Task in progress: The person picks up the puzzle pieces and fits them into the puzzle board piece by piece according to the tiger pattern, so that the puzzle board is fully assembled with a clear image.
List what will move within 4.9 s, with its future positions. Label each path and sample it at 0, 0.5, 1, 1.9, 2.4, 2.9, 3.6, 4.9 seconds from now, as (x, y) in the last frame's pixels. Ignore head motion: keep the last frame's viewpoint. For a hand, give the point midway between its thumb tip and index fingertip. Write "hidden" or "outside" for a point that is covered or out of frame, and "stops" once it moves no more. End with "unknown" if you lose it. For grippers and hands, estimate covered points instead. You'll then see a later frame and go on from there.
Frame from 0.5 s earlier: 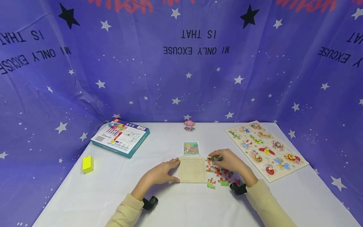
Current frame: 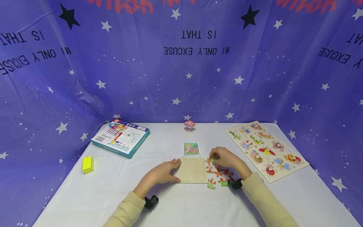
green and orange corner puzzle piece: (210, 161) (211, 161) (210, 160) (196, 163) (190, 165) (186, 164) stops
right hand: (211, 162) (211, 162) (210, 160) (194, 162) (187, 163) (183, 163) stops

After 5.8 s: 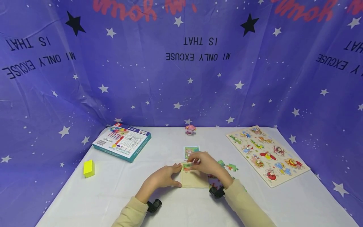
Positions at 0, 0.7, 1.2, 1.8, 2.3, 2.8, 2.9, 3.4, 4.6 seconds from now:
green and orange edge puzzle piece: (233, 167) hidden hidden (232, 167) (233, 165) (232, 165) (231, 165) (220, 164) (195, 168)
right hand: (188, 167) (206, 166) (220, 167) (230, 168) (231, 168) (231, 167) (230, 166) (219, 164) (195, 168)

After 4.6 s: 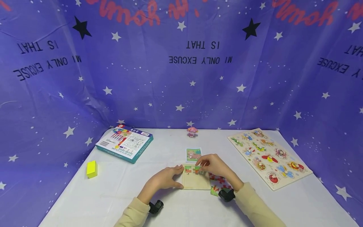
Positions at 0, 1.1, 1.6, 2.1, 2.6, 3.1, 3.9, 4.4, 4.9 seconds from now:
right hand: (197, 169) (193, 168) (193, 169) (193, 169) (193, 169) (193, 169) (203, 166) (215, 168) (221, 167)

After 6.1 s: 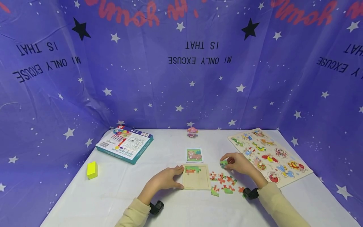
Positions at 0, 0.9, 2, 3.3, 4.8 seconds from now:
green corner puzzle piece with tree: (224, 163) (216, 164) (202, 168) stops
right hand: (222, 165) (215, 164) (201, 169) stops

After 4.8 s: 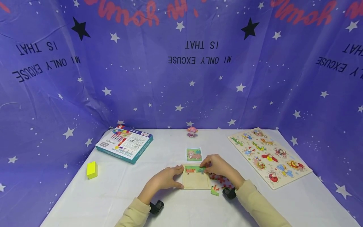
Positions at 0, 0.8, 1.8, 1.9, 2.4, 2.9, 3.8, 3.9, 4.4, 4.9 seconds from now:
tiger face puzzle piece: (214, 176) (214, 176) (214, 174) (214, 173) (214, 172) (213, 170) (203, 173) (201, 174) (192, 175) (189, 175)
right hand: (201, 171) (210, 173) (212, 175) (212, 176) (212, 174) (211, 170) (201, 172) (199, 173) (191, 175) (188, 175)

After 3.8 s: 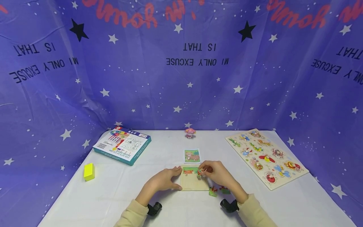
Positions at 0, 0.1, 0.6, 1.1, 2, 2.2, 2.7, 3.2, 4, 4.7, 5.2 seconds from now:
tiger face puzzle piece: (201, 173) (199, 175) (190, 176) stops
right hand: (199, 173) (197, 174) (189, 176) (186, 176) (185, 177) (185, 177) (185, 178) (185, 178) (185, 178) (198, 171) (210, 173)

